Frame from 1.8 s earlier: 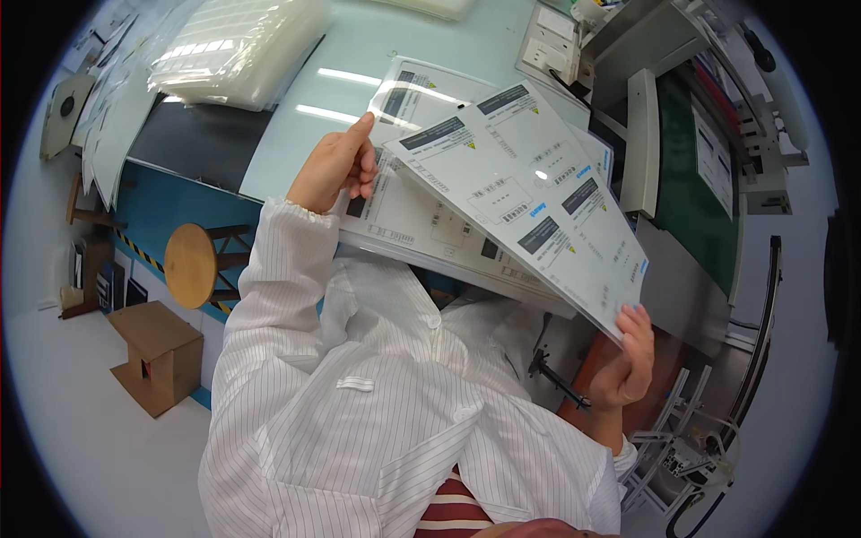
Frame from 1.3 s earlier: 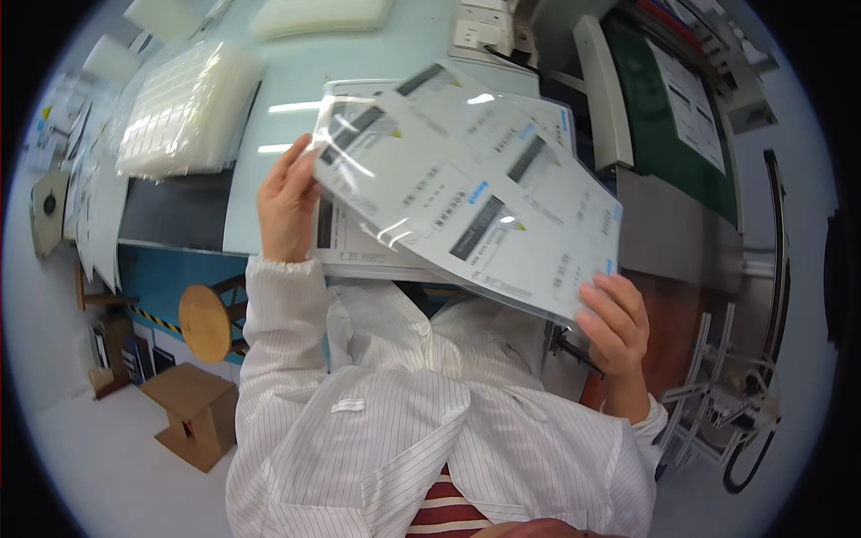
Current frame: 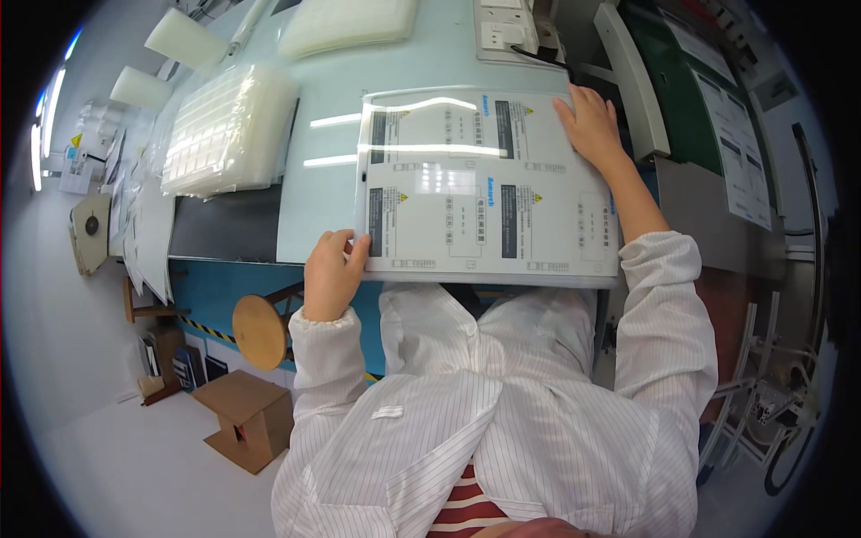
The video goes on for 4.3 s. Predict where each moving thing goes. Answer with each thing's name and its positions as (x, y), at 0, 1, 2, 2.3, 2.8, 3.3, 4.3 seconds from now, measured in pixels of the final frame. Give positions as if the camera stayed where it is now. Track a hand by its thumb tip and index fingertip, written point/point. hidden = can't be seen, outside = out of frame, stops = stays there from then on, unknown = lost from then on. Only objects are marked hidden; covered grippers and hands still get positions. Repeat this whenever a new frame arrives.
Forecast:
printed label sheet: (736, 151) (749, 202) (466, 187) (475, 179) (491, 184) stops
printed label sheet: (697, 47) (697, 47) (697, 47) (697, 47) (697, 47) (697, 47) (743, 182)
left hand: (363, 239)/(350, 232) (376, 198)/(350, 174) (331, 198)/(361, 195) (359, 226)/(359, 212) (360, 228)/(353, 208) (366, 201)/(348, 190) (353, 200)/(341, 189)
right hand: (558, 99)/(571, 79) (716, 266)/(731, 244) (604, 281)/(581, 256) (609, 277)/(589, 246) (592, 284)/(588, 246) (680, 216)/(693, 196) (720, 190)/(737, 195)

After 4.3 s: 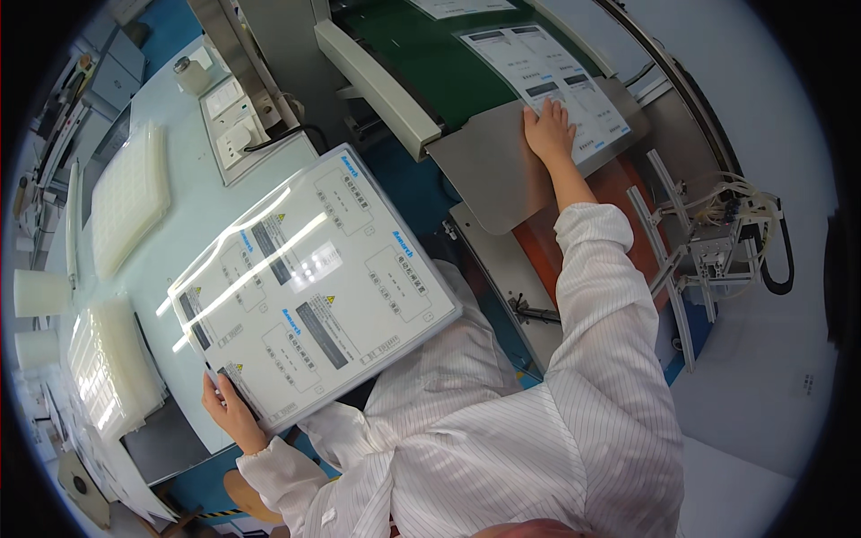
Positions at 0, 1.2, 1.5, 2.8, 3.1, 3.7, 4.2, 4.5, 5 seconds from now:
printed label sheet: (549, 83) (271, 332) (280, 321) (310, 286) stops
printed label sheet: (460, 5) (460, 5) (460, 5) (460, 5) (460, 5) (541, 79) (558, 114) (558, 109) (474, 105)
left hand: (220, 378)/(208, 372) (209, 394)/(216, 377) (220, 389)/(218, 374) (219, 380)/(209, 370) (217, 381)/(206, 373) (215, 381)/(205, 374) (220, 378)/(209, 371) stops
right hand: (529, 110)/(551, 99) (429, 322)/(396, 326) (430, 325)/(398, 328) (507, 142)/(512, 122) (524, 114)/(533, 99) (524, 100)/(543, 90) (545, 186)/(547, 151) (562, 200)/(554, 157) (525, 190)/(509, 172)

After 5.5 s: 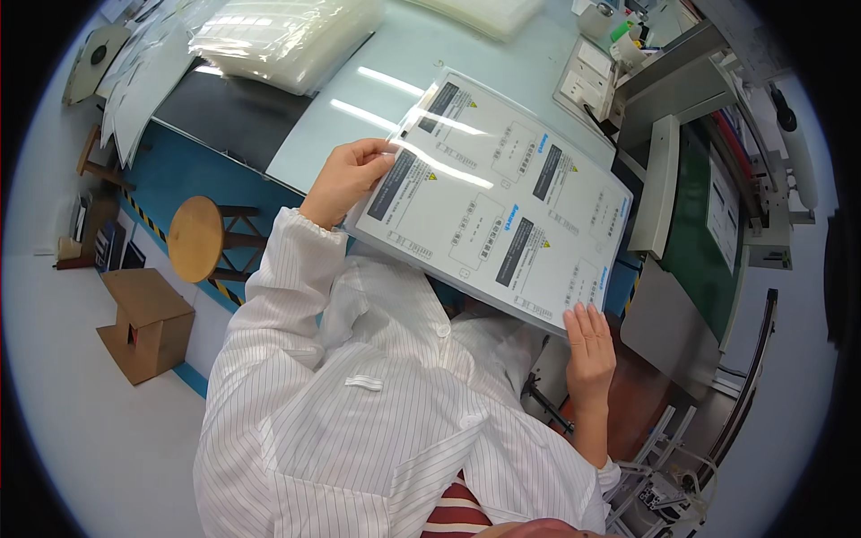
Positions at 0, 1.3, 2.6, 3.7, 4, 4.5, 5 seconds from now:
printed label sheet: (722, 208) (722, 208) (682, 327) (495, 191) (500, 200) stops
left hand: (392, 151)/(397, 153) (373, 153)/(369, 135) (379, 155)/(373, 137) (388, 167)/(390, 153) (380, 170)/(382, 148) (384, 167)/(379, 147) (387, 152)/(371, 133)
right hand: (579, 333)/(573, 313) (673, 305)/(687, 302) (621, 342)/(655, 341) (567, 327)/(552, 303) (554, 328)/(551, 302) (616, 306)/(632, 285) (676, 301)/(691, 302)

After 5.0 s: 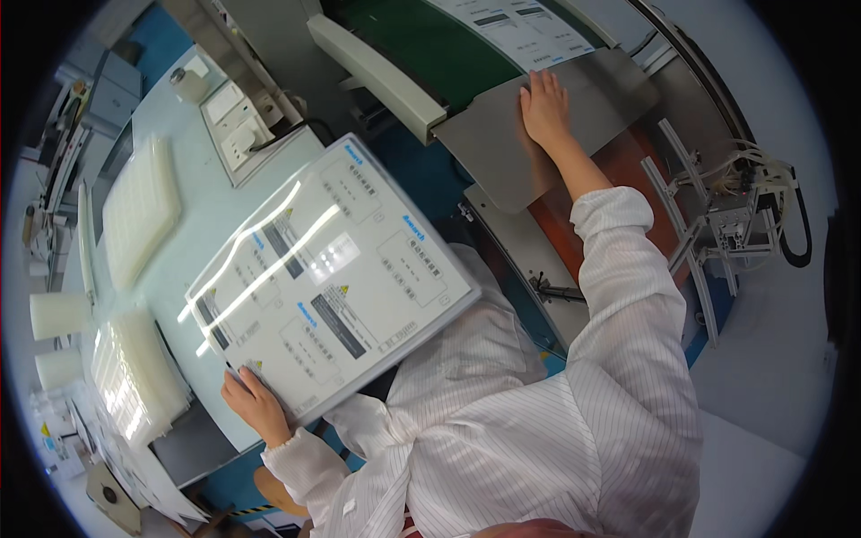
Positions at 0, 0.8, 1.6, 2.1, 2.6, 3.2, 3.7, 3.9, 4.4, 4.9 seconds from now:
printed label sheet: (514, 24) (535, 46) (555, 96) (338, 176) (296, 308) (316, 284) (328, 278) stops
printed label sheet: hidden outside outside outside outside outside outside outside outside (547, 55)
left hand: (244, 370)/(229, 369) (241, 371)/(226, 370) (247, 364)/(230, 364) (230, 381)/(216, 377) (252, 391)/(241, 378) (258, 398)/(248, 384) (244, 387)/(231, 378) (243, 373)/(233, 367) stops
right hand: (523, 90)/(535, 71) (519, 72)/(532, 57) (567, 180)/(556, 141) (492, 239)/(452, 229) (443, 308)/(412, 313) (445, 314)/(410, 306) (478, 160)/(469, 134) (510, 110)/(520, 87) (524, 79)/(534, 64) (526, 75)/(542, 59)

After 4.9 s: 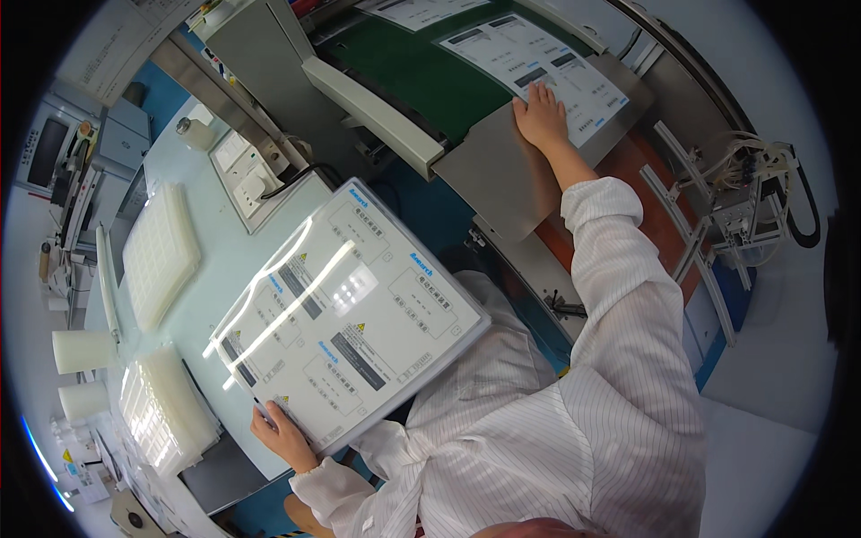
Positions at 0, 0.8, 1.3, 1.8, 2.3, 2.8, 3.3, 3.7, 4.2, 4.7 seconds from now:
printed label sheet: (535, 74) (542, 142) (308, 349) (330, 323) (345, 315) stops
printed label sheet: (425, 9) (425, 9) (425, 9) (425, 9) (425, 9) (425, 9) (425, 9) (533, 71) (535, 127) (513, 156)
left hand: (268, 404)/(257, 405) (275, 404)/(259, 401) (247, 433)/(254, 411) (274, 419)/(265, 409) (276, 421)/(262, 410) (267, 405)/(248, 397) (266, 402)/(251, 396) (264, 403)/(249, 400) (269, 401)/(252, 397) (270, 398)/(255, 393)
right hand: (518, 97)/(533, 77) (561, 205)/(538, 167) (446, 354)/(413, 362) (452, 345)/(418, 353) (446, 358)/(416, 360) (465, 193)/(452, 165) (518, 105)/(528, 84) (519, 96)/(532, 78) (527, 184)/(543, 148) (540, 207)/(519, 181)

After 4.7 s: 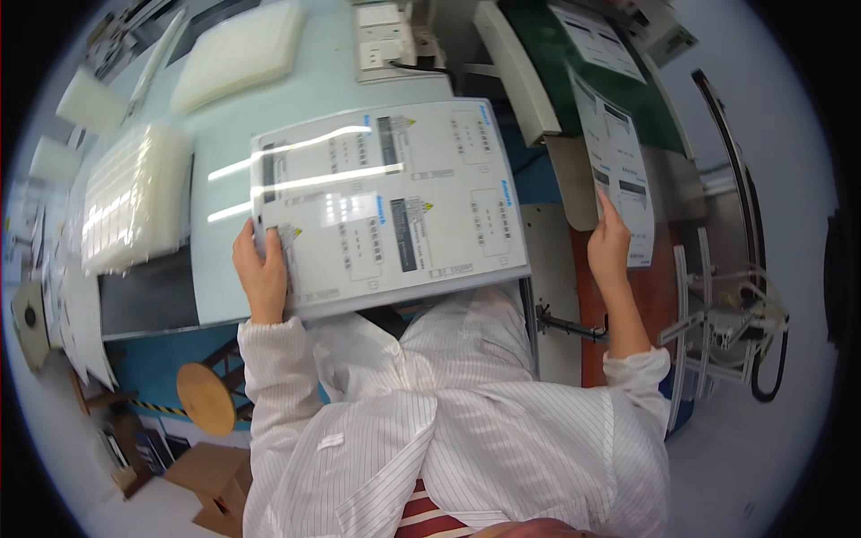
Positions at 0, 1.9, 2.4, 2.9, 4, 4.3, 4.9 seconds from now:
printed label sheet: (616, 168) (391, 202) stops
printed label sheet: (596, 40) (596, 40) (596, 40) (650, 125) (637, 147) (636, 146) (643, 173)
left hand: (269, 233)/(253, 221) (263, 234)/(244, 227) (258, 236)/(238, 231) (261, 235)/(241, 229) (272, 233)/(248, 225) stops
right hand: (606, 218)/(601, 190) (612, 150)/(626, 142) (607, 132)/(619, 125) (608, 142)/(627, 139) (592, 160)/(612, 150) (583, 175)/(610, 159) (604, 248)/(606, 208)

